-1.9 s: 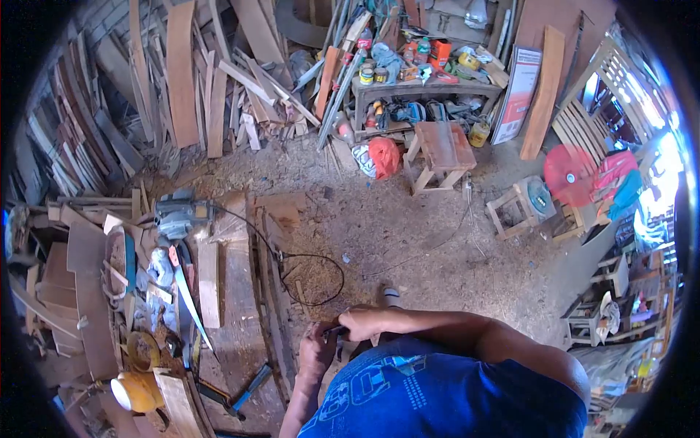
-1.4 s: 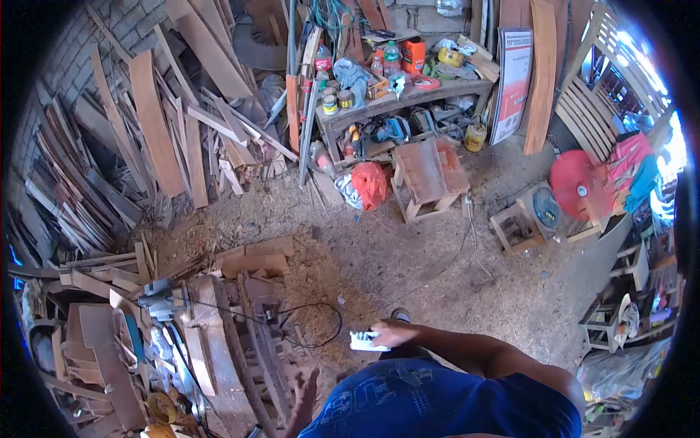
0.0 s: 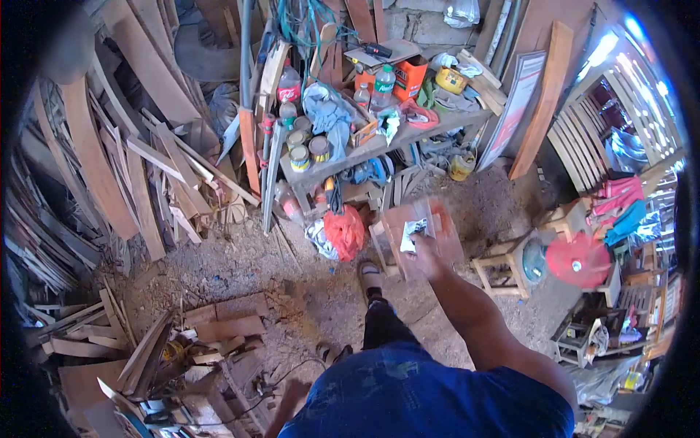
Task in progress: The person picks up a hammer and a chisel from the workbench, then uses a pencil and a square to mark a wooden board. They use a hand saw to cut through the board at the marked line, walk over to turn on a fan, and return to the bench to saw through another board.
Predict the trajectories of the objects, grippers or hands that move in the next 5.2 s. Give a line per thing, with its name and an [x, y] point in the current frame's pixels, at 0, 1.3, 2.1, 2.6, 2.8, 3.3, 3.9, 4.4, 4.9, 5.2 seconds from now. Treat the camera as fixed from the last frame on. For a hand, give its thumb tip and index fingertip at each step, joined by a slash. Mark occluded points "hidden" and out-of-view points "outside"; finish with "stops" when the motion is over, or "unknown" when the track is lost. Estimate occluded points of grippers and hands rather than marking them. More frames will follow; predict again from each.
left hand: [306, 389]/[304, 391] [361, 402]/[365, 403] outside outside outside outside outside outside outside outside
right hand: [408, 235]/[410, 231] [384, 259]/[384, 255] [336, 383]/[333, 374] [321, 373]/[321, 367] [300, 392]/[300, 387] outside outside outside outside outside

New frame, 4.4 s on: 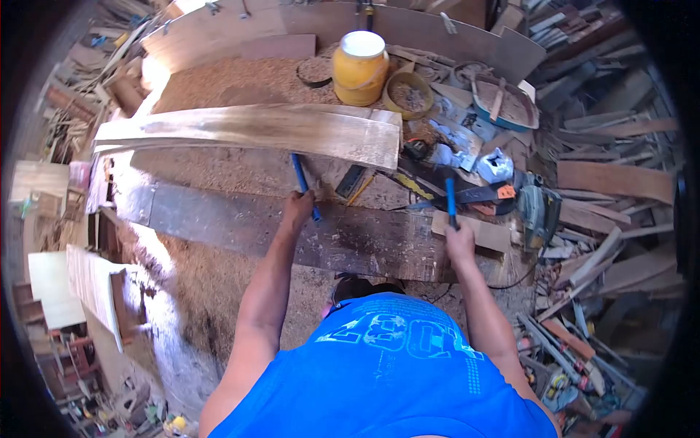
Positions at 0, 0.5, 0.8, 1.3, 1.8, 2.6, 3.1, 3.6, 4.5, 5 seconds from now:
hammer with blue and black handle: [451, 200] [454, 154] [458, 167] stops
long blue tube-shaped tool: [303, 185] [312, 168] [325, 207] [452, 174] [433, 131] stops
yellow pencil: [360, 189] [360, 189] [360, 189] [360, 189] [360, 189] [394, 188] [413, 187] [426, 222] [407, 101] [407, 101]
left hand: [311, 190]/[310, 201] [320, 162]/[325, 175] [345, 223]/[347, 242] [393, 254]/[379, 262] [354, 232]/[349, 244] [423, 166]/[417, 168] [412, 196]/[406, 193] [421, 229]/[421, 223] [346, 221]/[328, 207] [345, 221]/[328, 206]
right hand: [447, 227]/[451, 227] [423, 147]/[427, 145] [380, 196]/[380, 202] [443, 180]/[446, 184] [460, 205]/[461, 208] [454, 257]/[454, 254] [466, 256]/[464, 255] [443, 216]/[439, 217] [363, 179]/[370, 170] [433, 171]/[434, 168]

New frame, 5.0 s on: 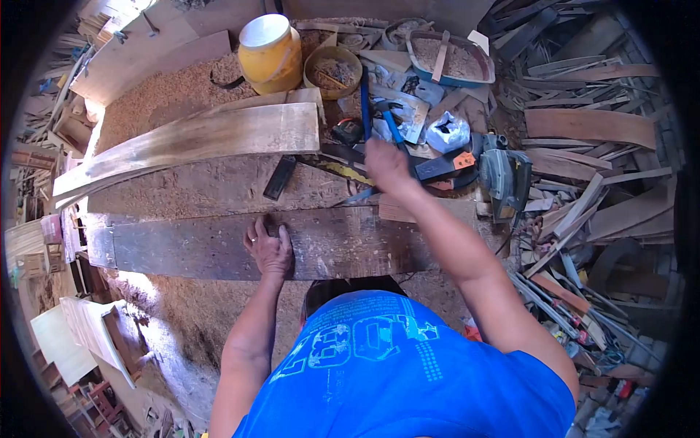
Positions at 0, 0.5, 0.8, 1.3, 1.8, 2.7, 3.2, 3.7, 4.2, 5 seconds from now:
hand saw with orange and black handle: [428, 170] [428, 170] [424, 172] [432, 174] [471, 214] [434, 113] [401, 107] [398, 114] stops
black and yellow try square: [334, 168] [334, 168] [334, 168] [334, 168] [334, 168] [334, 168] [334, 168] [322, 166] [311, 178] [302, 168]
right hand: [371, 154]/[371, 150] [459, 156]/[462, 153] [467, 161]/[469, 154] [487, 174]/[483, 162] [541, 217]/[543, 211] [441, 129]/[454, 122] [424, 155]/[421, 144] [357, 187]/[367, 170] [346, 203]/[344, 181] [346, 193]/[338, 175]

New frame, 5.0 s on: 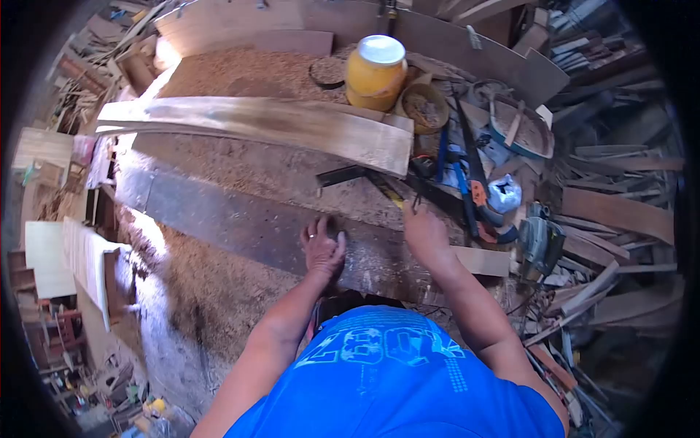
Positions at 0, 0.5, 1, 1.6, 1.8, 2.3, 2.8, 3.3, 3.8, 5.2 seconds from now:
black and yellow try square: [383, 186] [455, 95] [459, 132] stops
short wooden block: [476, 262] [476, 262] [466, 261] [479, 126] [451, 96] stops
long pale wooden board: [262, 117] [262, 117] [262, 117] [262, 117] [262, 117] [262, 117] [262, 117] [261, 118] [232, 153] [225, 188]
left hand: [344, 236]/[329, 219] [343, 237]/[329, 220] [342, 234]/[324, 216] [342, 235]/[325, 216] [342, 234]/[325, 216] [341, 235]/[324, 216] [341, 235]/[323, 217] [341, 236]/[326, 222] [291, 227]/[290, 221] [244, 236]/[226, 236]
right hand: [417, 220]/[413, 202] [469, 139]/[477, 132] [476, 265]/[476, 252] [485, 170]/[504, 153] [458, 213]/[459, 216] [452, 221]/[452, 220] [503, 192]/[504, 192] [394, 151]/[390, 162] [372, 225]/[368, 227] [393, 286]/[403, 278]

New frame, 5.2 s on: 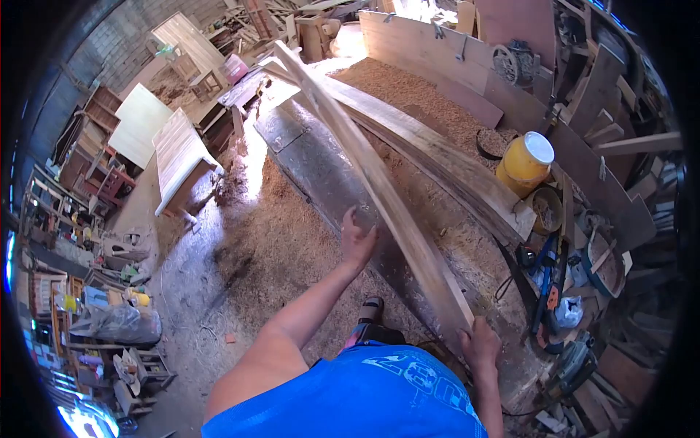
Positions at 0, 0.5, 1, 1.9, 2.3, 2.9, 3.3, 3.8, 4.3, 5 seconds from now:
long pale wooden board: [374, 181] [374, 175] [378, 206] [366, 205] [370, 208] [371, 207] [371, 206] [400, 242] [379, 212] [363, 217]
left hand: [375, 225]/[357, 216] [388, 202]/[387, 198] [395, 235]/[395, 229] [386, 236]/[384, 228] [392, 249]/[394, 236] [394, 250]/[395, 235] [394, 249]/[394, 235] [394, 249]/[400, 233] [392, 240]/[399, 228] [375, 261]/[389, 240]
right hand: [463, 333]/[475, 330] [463, 327]/[472, 324] [480, 355]/[489, 352] [475, 349]/[486, 346] [477, 350]/[489, 345] [477, 348]/[489, 342] [478, 349]/[488, 343] [481, 347]/[492, 349] [489, 345]/[497, 335] [485, 340]/[490, 336]

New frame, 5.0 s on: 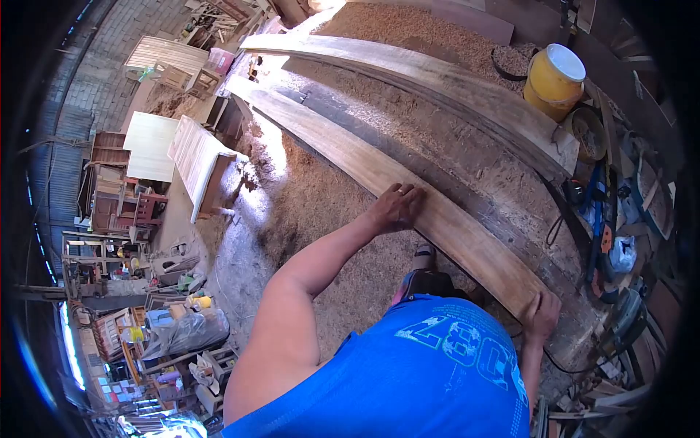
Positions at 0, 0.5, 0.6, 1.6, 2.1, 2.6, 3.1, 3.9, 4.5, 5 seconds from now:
yellow pencil: hidden hidden hidden hidden hidden hidden [595, 147] [597, 136] [598, 128] [611, 214]
long pale wooden board: [385, 177] [420, 207] [420, 207] [406, 189] [417, 182] [428, 178] [456, 196] stops
left hand: [410, 221]/[420, 195] [412, 224]/[427, 193] [411, 225]/[426, 193] [440, 243]/[461, 216] [471, 232]/[488, 213] [419, 211]/[453, 175] [521, 233]/[522, 203] stops
right hand: [538, 296]/[543, 291] [572, 322]/[572, 318] [570, 325]/[569, 321] [542, 303]/[552, 293] [560, 308]/[568, 301] [541, 267]/[545, 269] [542, 272]/[549, 269] [582, 131]/[581, 132] [597, 137]/[596, 137] [606, 216]/[613, 219]

